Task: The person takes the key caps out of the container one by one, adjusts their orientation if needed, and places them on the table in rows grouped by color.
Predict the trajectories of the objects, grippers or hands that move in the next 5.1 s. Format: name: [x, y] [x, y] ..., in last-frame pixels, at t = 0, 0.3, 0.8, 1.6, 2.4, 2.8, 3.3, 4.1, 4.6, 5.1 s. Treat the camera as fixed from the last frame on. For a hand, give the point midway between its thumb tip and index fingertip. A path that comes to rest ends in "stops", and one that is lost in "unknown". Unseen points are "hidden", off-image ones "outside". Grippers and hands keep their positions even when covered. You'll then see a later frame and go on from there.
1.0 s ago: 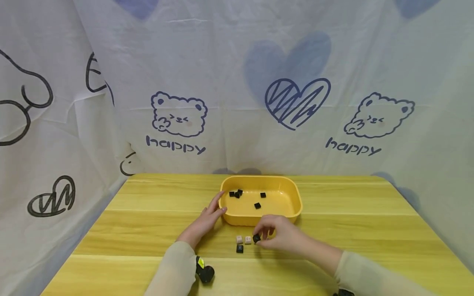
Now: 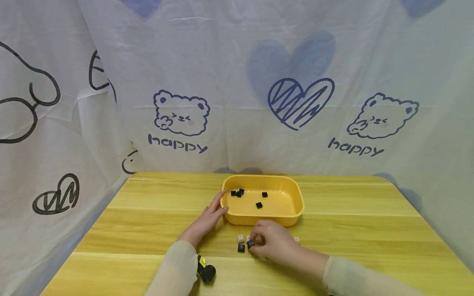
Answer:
right hand: [248, 241] [247, 243] [247, 245] [251, 239] [256, 204] [256, 201] [254, 204] [258, 204] [258, 205] [258, 210]

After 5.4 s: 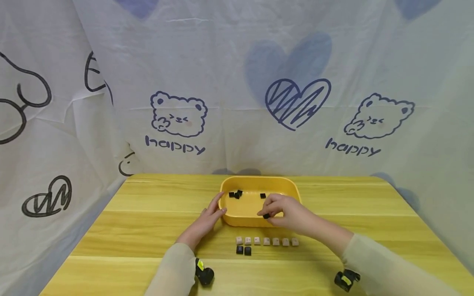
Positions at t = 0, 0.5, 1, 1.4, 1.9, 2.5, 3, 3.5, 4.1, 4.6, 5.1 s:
black key cap: [266, 215] [269, 226] [262, 235] [258, 241] [260, 245] [258, 251] stops
right hand: [260, 215] [263, 226] [258, 234] [256, 239] [257, 244] [254, 249] [254, 248] [260, 234] [267, 200] [260, 193] [259, 198]

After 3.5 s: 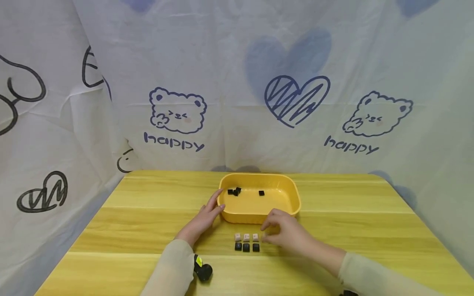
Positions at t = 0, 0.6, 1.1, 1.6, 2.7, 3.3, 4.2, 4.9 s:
black key cap: [261, 193] [261, 193] [261, 193] [261, 192] [262, 200] [263, 201] [272, 199] [268, 229]
right hand: [259, 230] [265, 197] [259, 189] [257, 195] [257, 200] [259, 200] [268, 199] [265, 226]

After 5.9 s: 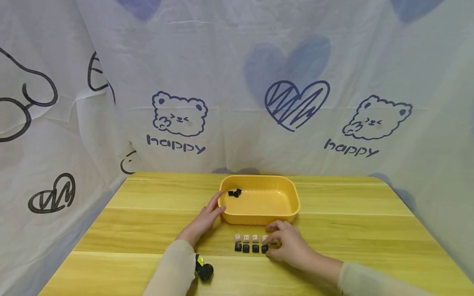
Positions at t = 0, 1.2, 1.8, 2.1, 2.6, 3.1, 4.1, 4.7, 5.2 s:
black key cap: [236, 194] [236, 194] [236, 194] [236, 194] [236, 194] [236, 195] [242, 200] [245, 206] [249, 199]
right hand: [261, 244] [260, 240] [249, 204] [243, 197] [238, 193] [232, 195] [238, 200] [242, 204] [246, 199]

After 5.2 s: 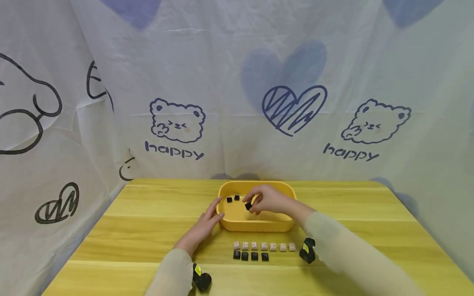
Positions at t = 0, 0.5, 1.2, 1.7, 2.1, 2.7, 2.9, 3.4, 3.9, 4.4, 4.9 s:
black key cap: [248, 206] [256, 211] [266, 227] [272, 241] [274, 246] [276, 255] stops
right hand: [244, 205] [249, 210] [261, 224] [267, 237] [271, 242] [272, 252] [272, 253] [271, 253] [272, 249] [265, 228] [250, 208]

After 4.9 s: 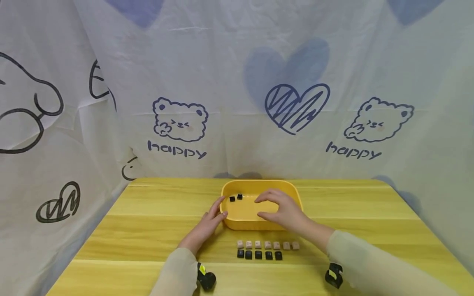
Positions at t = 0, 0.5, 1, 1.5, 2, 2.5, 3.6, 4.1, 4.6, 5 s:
black key cap: [240, 197] [240, 197] [240, 197] [240, 197] [241, 200] [241, 207] [250, 212] [258, 212] [270, 210] [280, 219]
right hand: [253, 206] [243, 198] [241, 191] [238, 197] [237, 200] [238, 205] [247, 211] [255, 211] [266, 208] [277, 217]

